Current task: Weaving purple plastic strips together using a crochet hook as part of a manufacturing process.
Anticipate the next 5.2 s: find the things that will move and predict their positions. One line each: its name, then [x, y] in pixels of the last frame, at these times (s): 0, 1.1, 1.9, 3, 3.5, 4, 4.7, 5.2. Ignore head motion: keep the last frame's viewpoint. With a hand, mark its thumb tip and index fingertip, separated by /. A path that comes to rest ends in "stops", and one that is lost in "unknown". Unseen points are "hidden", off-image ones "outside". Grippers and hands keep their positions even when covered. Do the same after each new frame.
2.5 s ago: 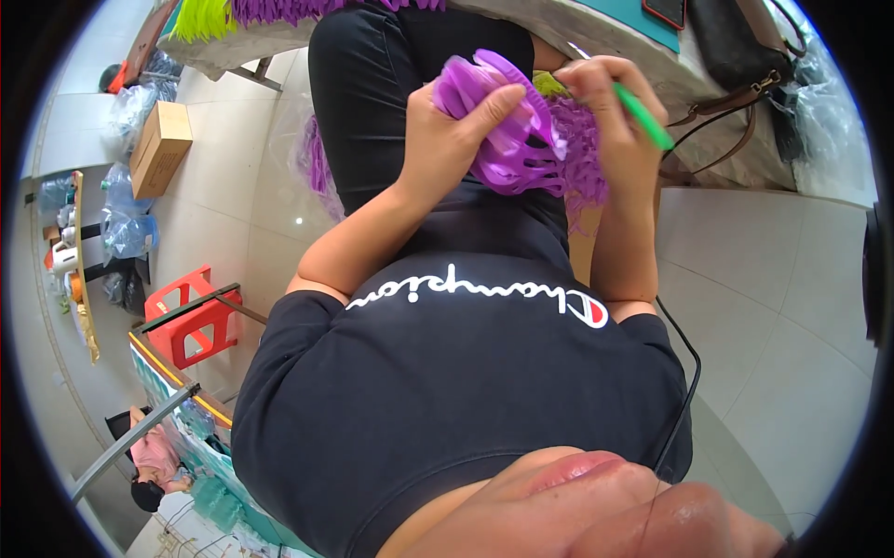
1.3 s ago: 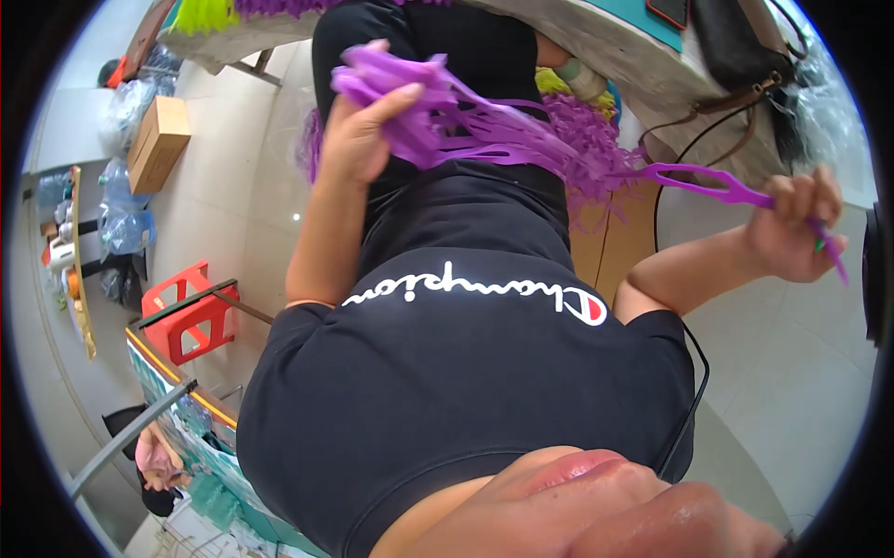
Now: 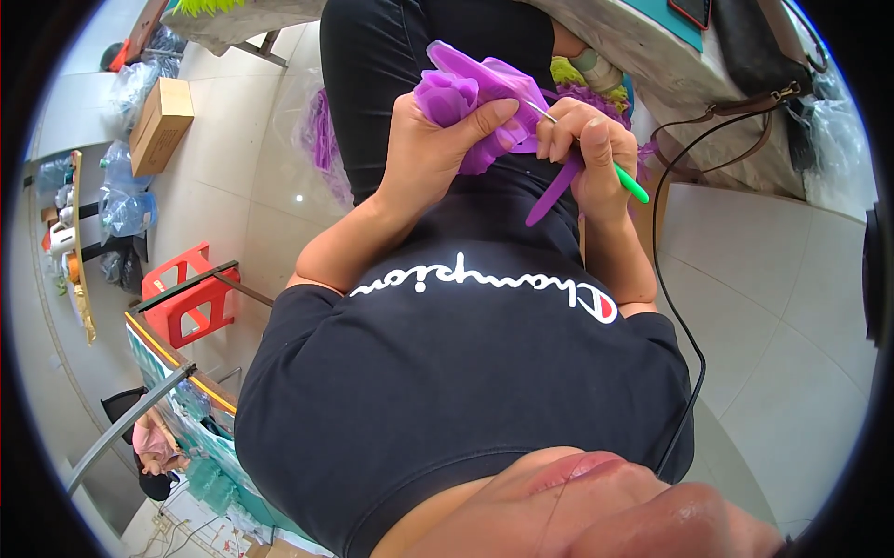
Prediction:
green-handled crochet hook: [603, 162] [706, 104] [587, 189] hidden hidden [763, 142] [672, 131] [629, 148]
long purple perforated plastic strip: [514, 106] [567, 105] [518, 110] [607, 128] [630, 149] [634, 152] [556, 128] [545, 131]
bunch of purple plastic scraps: [447, 103] [477, 108] [466, 84] [379, 68] [349, 66] [550, 141] [492, 108] [497, 118]
left hand: [509, 104]/[509, 97] [521, 133]/[522, 131] [519, 79]/[519, 87] [390, 38]/[357, 18] [341, 34]/[319, 24] [586, 178]/[572, 127] [529, 70]/[546, 62] [549, 103]/[555, 96]
right hand: [601, 126]/[554, 154] [708, 57]/[669, 93] [533, 139]/[549, 142] [832, 253]/[817, 245] [844, 257]/[834, 256] [765, 73]/[721, 77] [719, 104]/[636, 138] [657, 118]/[579, 144]

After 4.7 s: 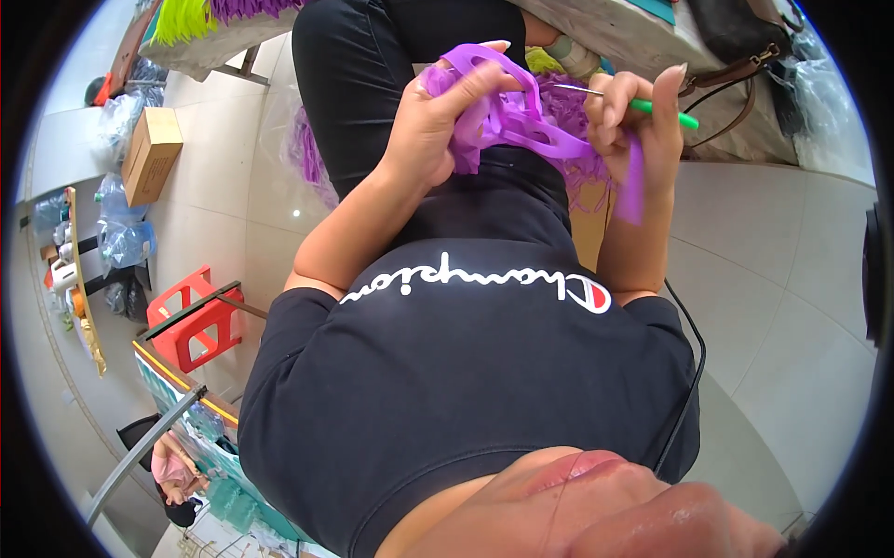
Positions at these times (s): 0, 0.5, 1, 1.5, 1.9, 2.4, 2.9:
green-handled crochet hook: [640, 105] [599, 129] [601, 137] [598, 141] [595, 149] [679, 131] [608, 82]
long purple perforated plastic strip: [522, 117] [513, 122] [514, 119] [510, 114] [508, 113] [560, 117] [522, 100]
bunch of purple plastic scraps: [458, 106] [464, 116] [466, 121] [457, 118] [458, 114] [473, 122] [475, 131]
left hand: [489, 64]/[507, 53] [513, 94]/[520, 86] [516, 105]/[518, 105] [507, 96]/[510, 87] [509, 100]/[510, 87] [520, 119]/[522, 100] [524, 140]/[529, 67]
right hand: [685, 71]/[604, 116] [623, 94]/[549, 131] [626, 108]/[550, 136] [628, 114]/[550, 142] [618, 118]/[544, 142] [677, 79]/[636, 82] [603, 45]/[557, 74]

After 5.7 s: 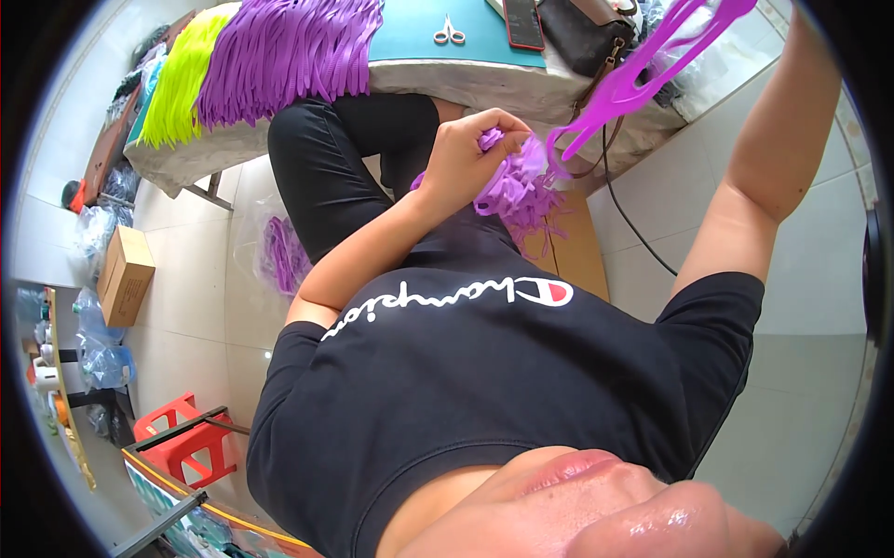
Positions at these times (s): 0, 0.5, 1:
bunch of purple plastic scraps: [497, 148] [493, 143] [462, 177]
left hand: [523, 137]/[522, 132] [528, 145]/[520, 102] [497, 153]/[504, 163]

